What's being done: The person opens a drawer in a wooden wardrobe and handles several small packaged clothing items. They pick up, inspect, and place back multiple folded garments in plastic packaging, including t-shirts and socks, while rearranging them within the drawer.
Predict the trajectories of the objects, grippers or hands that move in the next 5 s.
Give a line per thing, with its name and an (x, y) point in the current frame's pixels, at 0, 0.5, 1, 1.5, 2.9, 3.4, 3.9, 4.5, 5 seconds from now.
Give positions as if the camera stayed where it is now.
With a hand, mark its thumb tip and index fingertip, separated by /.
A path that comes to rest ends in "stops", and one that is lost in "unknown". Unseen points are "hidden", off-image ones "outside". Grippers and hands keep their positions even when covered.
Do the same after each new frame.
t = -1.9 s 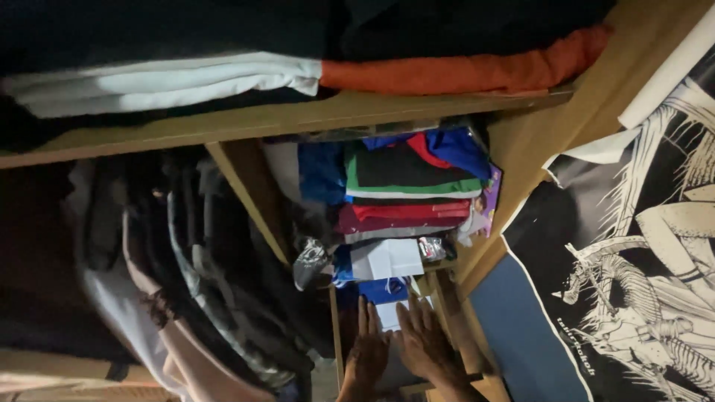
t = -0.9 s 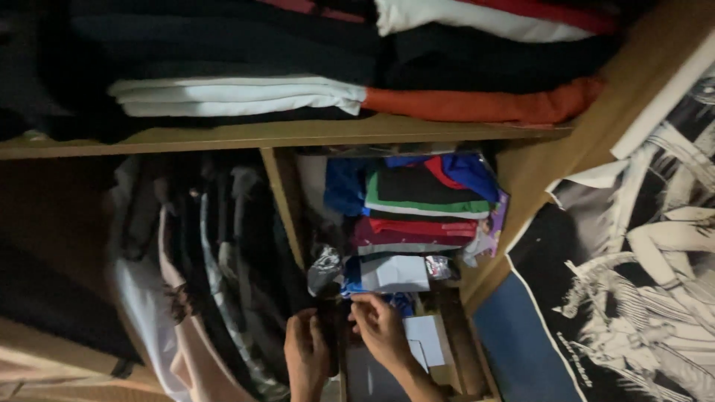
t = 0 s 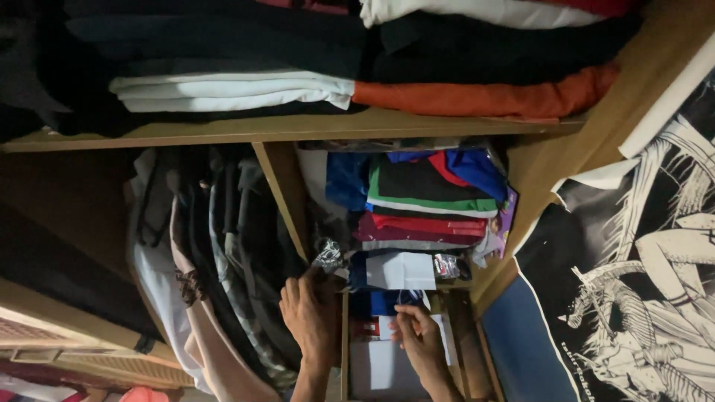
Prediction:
black SCOOTER-print garment in plastic packet: (326, 261) (326, 258) (325, 259) (319, 260) (410, 373) (417, 372) (401, 352) (406, 350) (408, 330)
left hand: (324, 284)/(317, 271) (338, 288)/(319, 277) (334, 277)/(315, 268) (318, 283)/(316, 281) (371, 346)/(374, 332) (394, 337)/(395, 357) (376, 329)/(374, 347) (351, 308)/(381, 337) (377, 314)/(371, 326)
right hand: (399, 312)/(393, 308) (398, 311)/(391, 310) (387, 317)/(380, 317) (394, 318)/(395, 307) (422, 358)/(425, 359) (428, 354)/(419, 352) (451, 352)/(450, 362) (455, 349)/(432, 348) (442, 334)/(446, 317)

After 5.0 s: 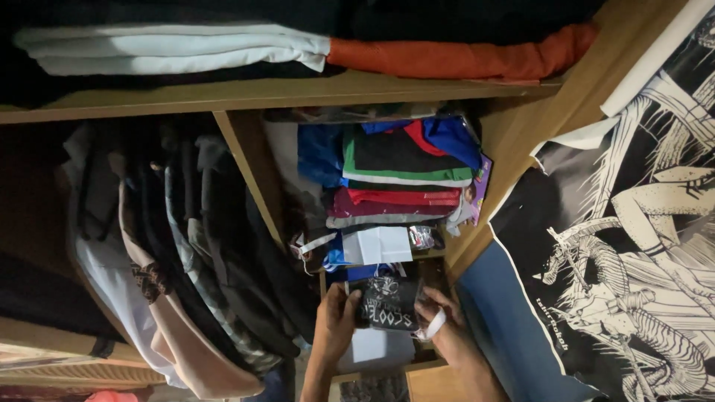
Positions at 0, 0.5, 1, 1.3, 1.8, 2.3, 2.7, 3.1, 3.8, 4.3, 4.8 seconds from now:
black SCOOTER-print garment in plastic packet: (387, 304) (374, 295) (386, 321) (392, 318) (373, 337) (317, 320) (325, 315) (327, 307) (324, 306) (340, 302) (340, 300)
red and black garment in plastic packet: (309, 247) (309, 247) (309, 247) (309, 247) (309, 247) (302, 246) (327, 233) (344, 285) (313, 266) (316, 266) (386, 290)
left hand: (355, 292)/(350, 304) (348, 282)/(350, 294) (374, 288)/(377, 284) (361, 294)/(360, 272) (354, 303)/(360, 286) (293, 315)/(309, 291) (306, 301)/(306, 294) (320, 285)/(319, 299) (304, 290)/(304, 306) (322, 289)/(325, 295) (322, 287)/(324, 299)
right hand: (418, 305)/(420, 288) (434, 315)/(433, 291) (395, 314)/(391, 278) (401, 309)/(394, 288) (374, 294)/(357, 273) (295, 243)/(306, 230) (356, 225)/(354, 218) (373, 286)/(375, 292) (341, 261)/(348, 271) (343, 261)/(345, 261) (426, 294)/(423, 293)

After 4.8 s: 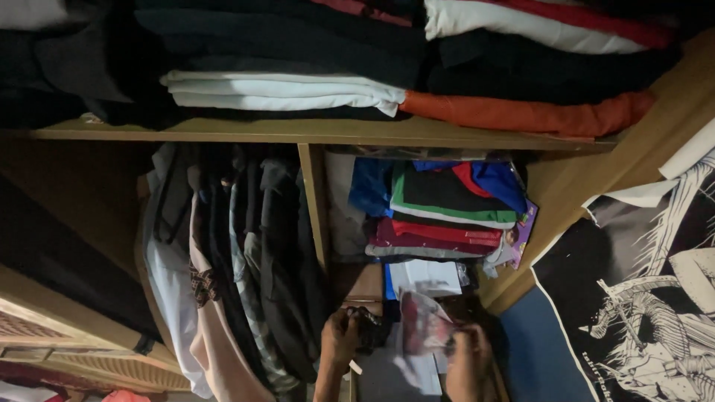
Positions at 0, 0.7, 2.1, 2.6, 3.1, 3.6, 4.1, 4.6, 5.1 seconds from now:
black SCOOTER-print garment in plastic packet: (370, 329) (349, 339) (351, 332) (357, 332) (403, 347) (403, 347) (385, 372) (377, 385) (377, 385)
red and black garment in plastic packet: (426, 325) (374, 342) (374, 342) (374, 342) (374, 342) (430, 361) (432, 346) (425, 358) (428, 358)
flat brown leather wallet: (357, 285) (355, 289) (348, 290) (372, 275) stops
left hand: (353, 314)/(354, 327) (335, 321)/(332, 334) (336, 311)/(338, 325) (340, 317)/(344, 324) (421, 350)/(412, 334) (391, 322)/(386, 336) (391, 314)/(384, 339) (384, 332)/(391, 335) (373, 324)/(387, 316)
right hand: (459, 335)/(456, 333) (366, 305)/(372, 299) (349, 264)/(355, 270) (399, 287)/(394, 282) (437, 296)/(429, 296) (416, 340)/(416, 310) (458, 309)/(420, 304) (439, 337)/(438, 327) (467, 354)/(447, 353)

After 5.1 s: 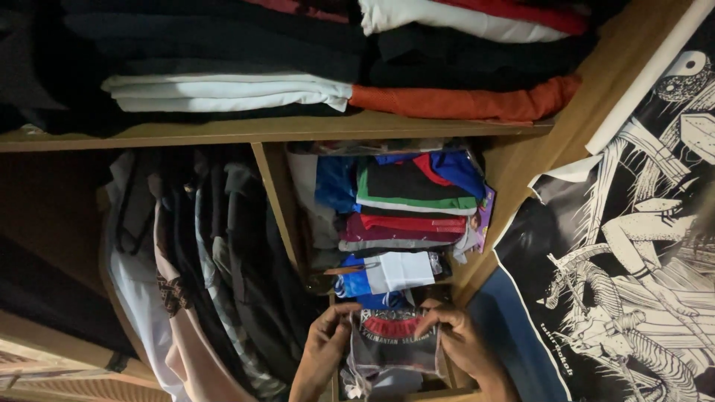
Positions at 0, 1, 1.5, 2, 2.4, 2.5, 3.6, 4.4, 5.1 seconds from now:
black SCOOTER-print garment in plastic packet: (353, 374) (354, 361) (375, 329) (371, 325) (367, 334) (367, 339) (373, 335) (350, 349) (348, 339)
red and black garment in plastic packet: (393, 339) (425, 346) (407, 354) (407, 368) (398, 361) (397, 361) (405, 375) (385, 349) (384, 353)
left hand: (346, 315)/(360, 307) (341, 309)/(352, 296) (351, 320)/(362, 318) (358, 313)/(353, 330) (361, 319)/(355, 337) (362, 321)/(357, 333) (371, 333)/(370, 287) (341, 310)/(361, 319) (342, 302)/(350, 299)
right hand: (440, 336)/(420, 337) (436, 321)/(432, 311) (415, 316)/(405, 318) (398, 336)/(395, 305) (395, 326)/(391, 328) (390, 334)/(389, 322) (391, 330)/(392, 348) (413, 312)/(411, 301) (397, 329)/(393, 326)

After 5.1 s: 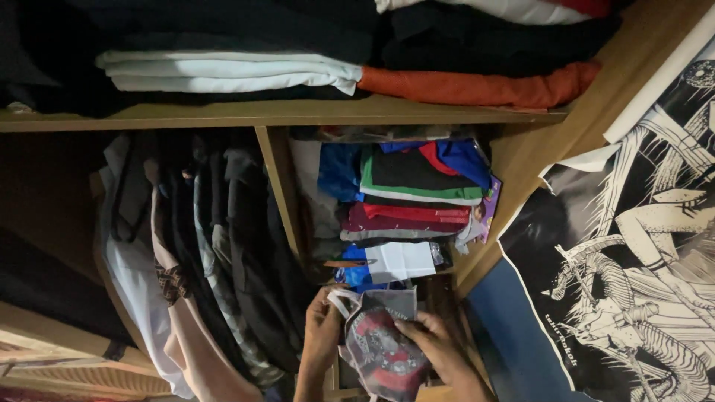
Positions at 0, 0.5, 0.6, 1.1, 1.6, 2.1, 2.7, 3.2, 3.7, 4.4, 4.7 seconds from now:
black SCOOTER-print garment in plastic packet: (347, 329) (355, 326) (356, 332) (342, 319) (328, 330) (341, 317) (359, 354) (364, 341) (362, 339) (368, 336) (371, 335)
red and black garment in plastic packet: (385, 344) (394, 336) (395, 336) (382, 315) (402, 302) (437, 354) (386, 351) (438, 334) (395, 353) (394, 349) (383, 352)
left hand: (342, 292)/(350, 290) (337, 288)/(362, 301) (358, 300)/(356, 317) (332, 297)/(319, 318) (326, 287)/(310, 313) (331, 291)/(327, 306) (383, 318)/(368, 337) (358, 302)/(340, 323) (363, 299)/(369, 322) (369, 302)/(388, 316) (369, 295)/(362, 325)
right hand: (396, 320)/(392, 317) (407, 307)/(402, 305) (408, 306)/(402, 303) (422, 316)/(424, 313) (450, 303)/(444, 304) (428, 322)/(415, 335) (384, 321)/(385, 271) (433, 294)/(428, 290) (384, 304)/(379, 308) (379, 310)/(380, 310) (382, 333)/(390, 332)

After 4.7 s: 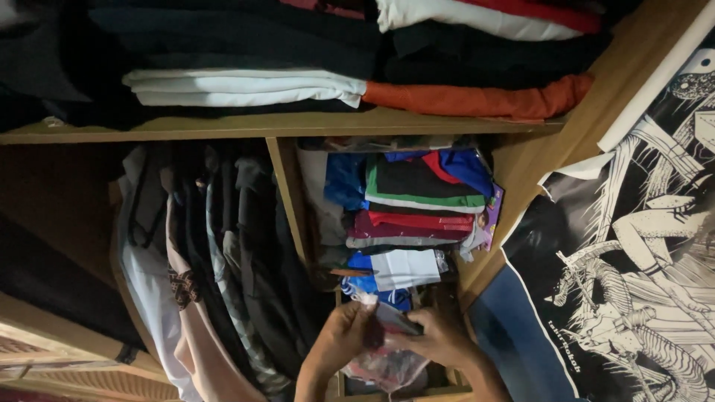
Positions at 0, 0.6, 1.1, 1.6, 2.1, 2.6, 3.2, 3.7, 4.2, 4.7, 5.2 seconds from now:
black SCOOTER-print garment in plastic packet: (377, 341) (354, 344) (373, 338) (390, 333) (390, 328) (388, 325) (388, 324) (385, 321) (392, 324) (386, 337) (381, 349)
red and black garment in plastic packet: (388, 357) (362, 361) (381, 349) (391, 355) (390, 342) (388, 334) hidden hidden hidden hidden hidden
left hand: (374, 300)/(368, 330) (343, 290)/(353, 311) (352, 302)/(365, 312) (358, 328)/(378, 321) (345, 322)/(350, 335) (340, 317)/(371, 303) (353, 300)/(371, 296) (341, 298)/(349, 275) (341, 289)/(359, 283) (345, 305)/(364, 303) (345, 313)/(360, 306)
right hand: (387, 339)/(395, 338) (411, 315)/(427, 307) (397, 324)/(393, 320) (419, 328)/(420, 324) (432, 330)/(432, 343) (436, 310)/(425, 308) (411, 306)/(406, 297) (416, 311)/(420, 290) (423, 298)/(417, 291) (428, 308)/(415, 309) (405, 331)/(398, 318)

